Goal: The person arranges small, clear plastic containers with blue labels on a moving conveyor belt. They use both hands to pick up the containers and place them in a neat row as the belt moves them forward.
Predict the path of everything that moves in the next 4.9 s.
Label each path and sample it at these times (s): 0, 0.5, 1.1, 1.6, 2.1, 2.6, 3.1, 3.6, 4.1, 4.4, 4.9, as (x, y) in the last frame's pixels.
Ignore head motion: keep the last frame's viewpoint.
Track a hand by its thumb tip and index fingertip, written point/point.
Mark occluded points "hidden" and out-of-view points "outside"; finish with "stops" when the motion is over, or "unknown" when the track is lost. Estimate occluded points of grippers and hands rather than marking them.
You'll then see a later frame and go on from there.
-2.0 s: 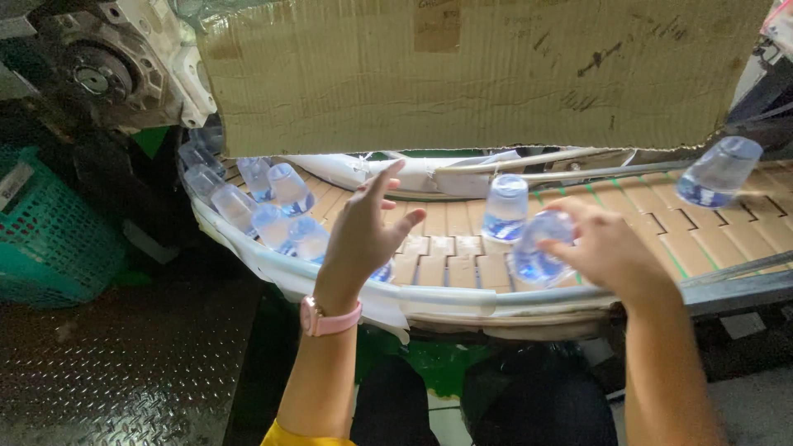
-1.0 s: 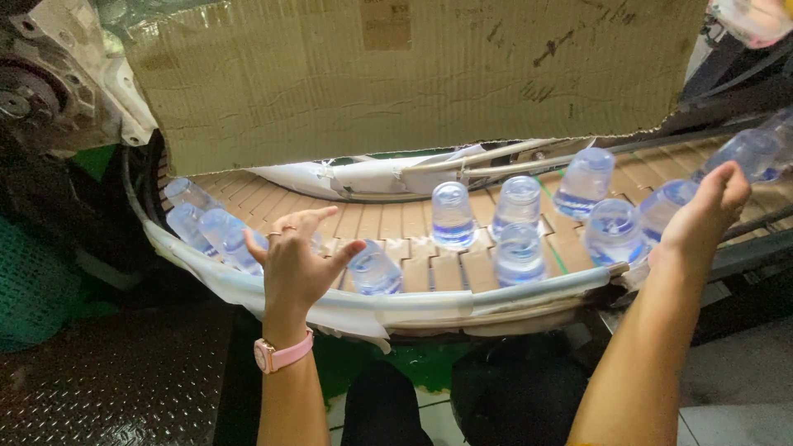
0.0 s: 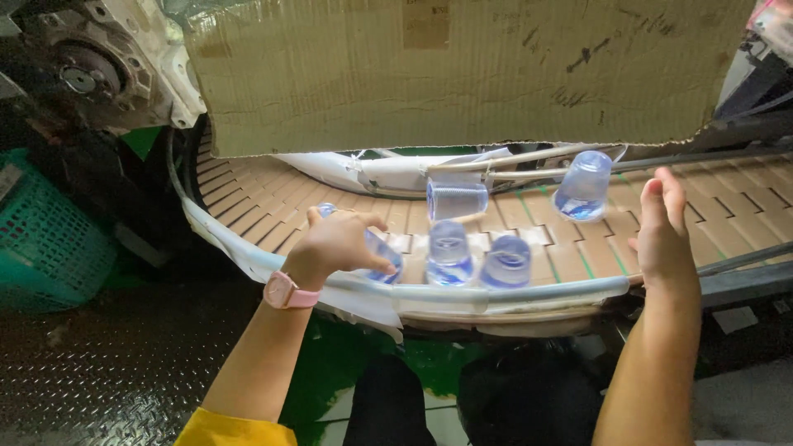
clear cup with blue label: (375, 256) (415, 220) (580, 187) hidden hidden hidden hidden hidden hidden hidden hidden
clear cup with blue label: (327, 217) (364, 217) (367, 222) (480, 193) (480, 193) hidden hidden hidden hidden hidden hidden
clear cup with blue label: (449, 253) (617, 200) hidden hidden hidden hidden hidden hidden hidden hidden hidden
clear cup with blue label: hidden hidden hidden hidden hidden hidden hidden (272, 222) (385, 250) (425, 261) (609, 195)
left hand: (396, 270)/(386, 236) (420, 224)/(419, 191) (369, 211)/(383, 184) (296, 215)/(262, 179) (388, 249)/(378, 179) (477, 256)/(499, 166) (392, 209)/(373, 170) (381, 224)/(364, 195) (396, 259)/(380, 227) (374, 245)/(379, 259) (387, 241)/(378, 226)
right hand: (657, 178)/(658, 170) (590, 215)/(640, 191) (599, 206)/(606, 220) (581, 222)/(580, 195) (603, 206)/(610, 181) (523, 265)/(525, 251) (736, 211)/(665, 266) outside (791, 193)/outside (711, 171)/(723, 166) (602, 211)/(631, 207)

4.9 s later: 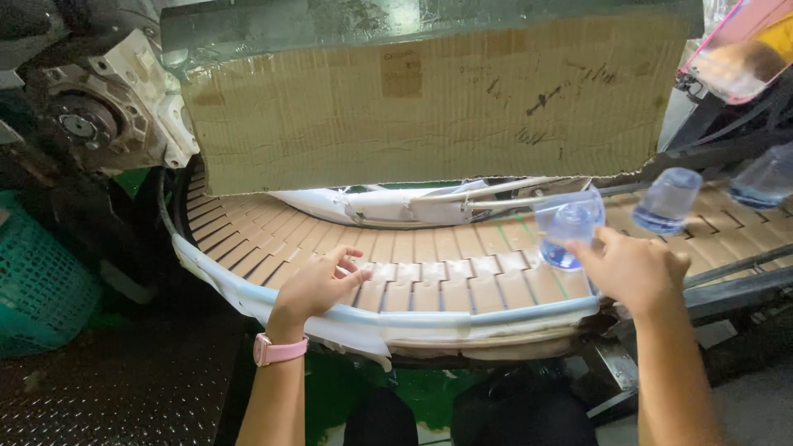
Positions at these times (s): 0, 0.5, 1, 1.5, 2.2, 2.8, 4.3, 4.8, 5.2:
clear cup with blue label: (570, 223) (668, 236) hidden hidden hidden hidden hidden hidden hidden
clear cup with blue label: hidden (391, 246) (459, 225) (527, 213) (527, 213) hidden hidden hidden hidden
clear cup with blue label: hidden hidden hidden hidden hidden hidden (355, 251) (401, 247) (525, 229)
clear cup with blue label: hidden hidden hidden hidden hidden hidden (558, 277) (518, 218) (626, 200)
left hand: (370, 271)/(362, 257) (367, 275)/(352, 242) (460, 273)/(468, 216) (304, 295)/(286, 260) (368, 232)/(370, 202) (350, 231)/(350, 203) (352, 245)/(334, 240) (366, 250)/(338, 216) (275, 228)/(242, 205)
right hand: (565, 238)/(592, 233) (575, 258)/(605, 214) (460, 259)/(488, 181) (497, 263)/(497, 238) (559, 260)/(540, 266) (666, 230)/(679, 224) (540, 282)/(562, 260) (503, 254)/(505, 227) (516, 241)/(531, 214)

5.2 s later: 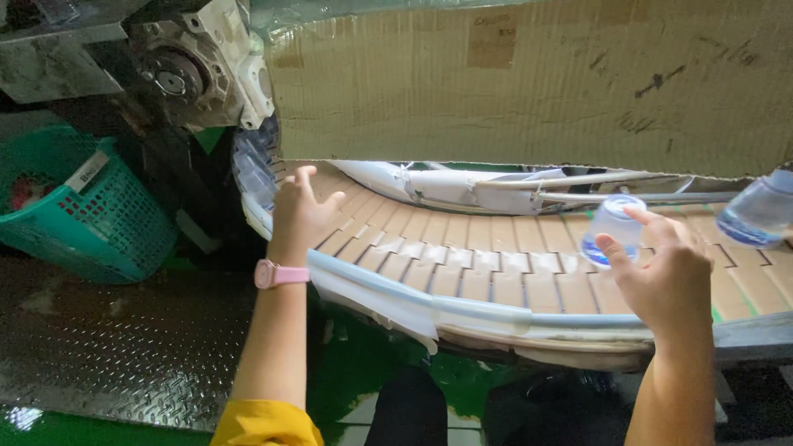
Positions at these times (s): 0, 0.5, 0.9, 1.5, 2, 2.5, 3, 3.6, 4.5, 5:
clear cup with blue label: hidden (291, 214) (433, 267) (631, 272) (631, 272) hidden hidden hidden hidden hidden
clear cup with blue label: hidden hidden hidden hidden hidden (477, 231) (443, 228) (446, 239) (676, 209) hidden
clear cup with blue label: hidden hidden hidden hidden hidden hidden hidden (397, 218) (442, 223) (578, 221)
left hand: (342, 198)/(312, 172) (444, 238)/(437, 196) (425, 270)/(444, 252) (461, 231)/(451, 197) (453, 252)/(432, 212) (481, 254)/(469, 228) (445, 228)/(436, 208) (451, 244)/(435, 212) (467, 266)/(462, 249) (391, 244)/(369, 227)
right hand: (602, 242)/(624, 214) (614, 235)/(631, 215) (554, 278)/(562, 249) (612, 270)/(594, 276) outside outside (728, 224)/(761, 219) (748, 233)/(711, 226) (668, 231)/(662, 217) (684, 231)/(679, 218)

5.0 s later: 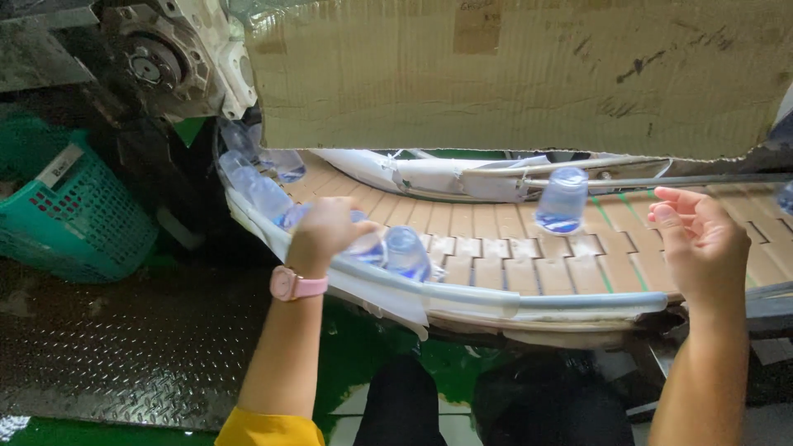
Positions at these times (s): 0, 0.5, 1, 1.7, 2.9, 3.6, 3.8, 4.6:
clear cup with blue label: hidden hidden hidden (355, 207) (410, 214) (392, 196) (438, 206) (438, 206)
clear cup with blue label: hidden hidden hidden hidden (633, 220) (755, 237) hidden hidden
left hand: (380, 229)/(357, 212) (468, 212)/(456, 167) (403, 196)/(396, 181) (450, 257)/(436, 226) (412, 223)/(412, 188) (423, 215)/(412, 176) (334, 195)/(311, 164) (365, 246)/(334, 221)
right hand: (663, 206)/(658, 195) (629, 246)/(656, 225) (691, 224)/(630, 245) outside (614, 239)/(617, 221) (561, 243)/(563, 216) (563, 238)/(562, 214) (598, 240)/(596, 235)

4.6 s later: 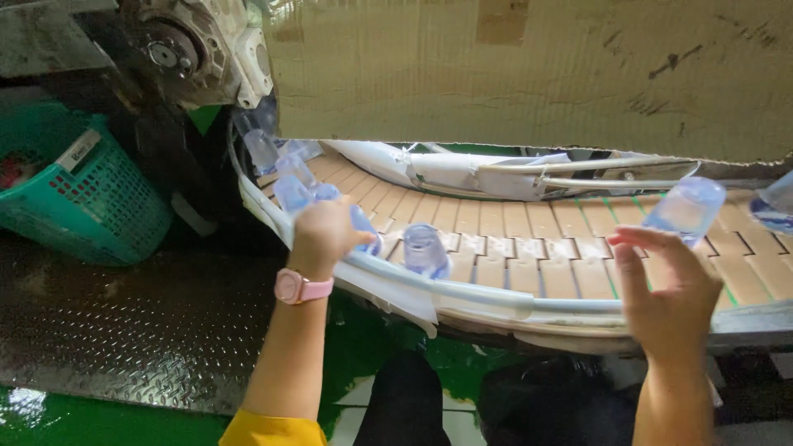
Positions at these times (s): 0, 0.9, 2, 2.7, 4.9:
clear cup with blue label: hidden hidden (450, 235) (406, 208) hidden
left hand: (377, 240)/(346, 214) (426, 196)/(415, 170) (458, 240)/(433, 226) (402, 211)/(402, 179) (406, 207)/(395, 184)
right hand: (621, 243)/(619, 238) outside/(729, 289) outside (661, 229)/(671, 200) unknown

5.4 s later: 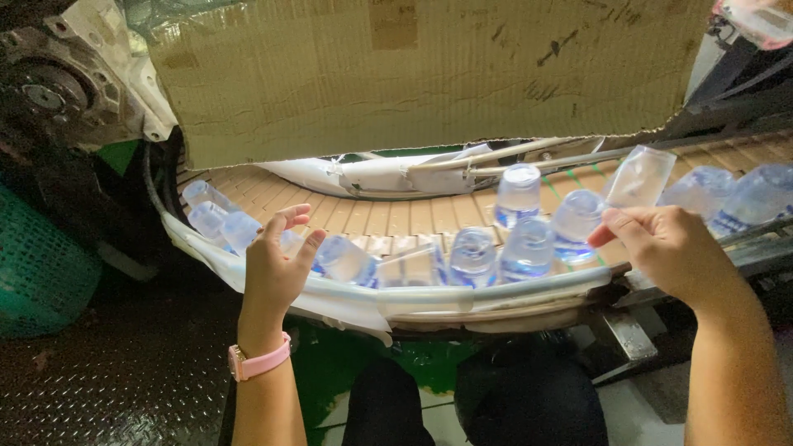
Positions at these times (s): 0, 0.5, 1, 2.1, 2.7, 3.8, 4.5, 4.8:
clear cup with blue label: hidden (319, 240) (444, 211) (337, 227) (433, 220) hidden hidden hidden
left hand: (324, 234)/(309, 210) (410, 271)/(400, 238) (440, 234)/(442, 200) (328, 239)/(337, 194) (358, 228)/(338, 201) (376, 243)/(349, 215) (428, 272)/(402, 222) (412, 243)/(378, 204)
right hand: (608, 217)/(597, 234) (731, 160)/(734, 160) (596, 179)/(624, 161) (557, 200)/(599, 200) (593, 205)/(606, 170) (710, 166)/(731, 144) (695, 174)/(717, 163) (643, 170)/(682, 162)

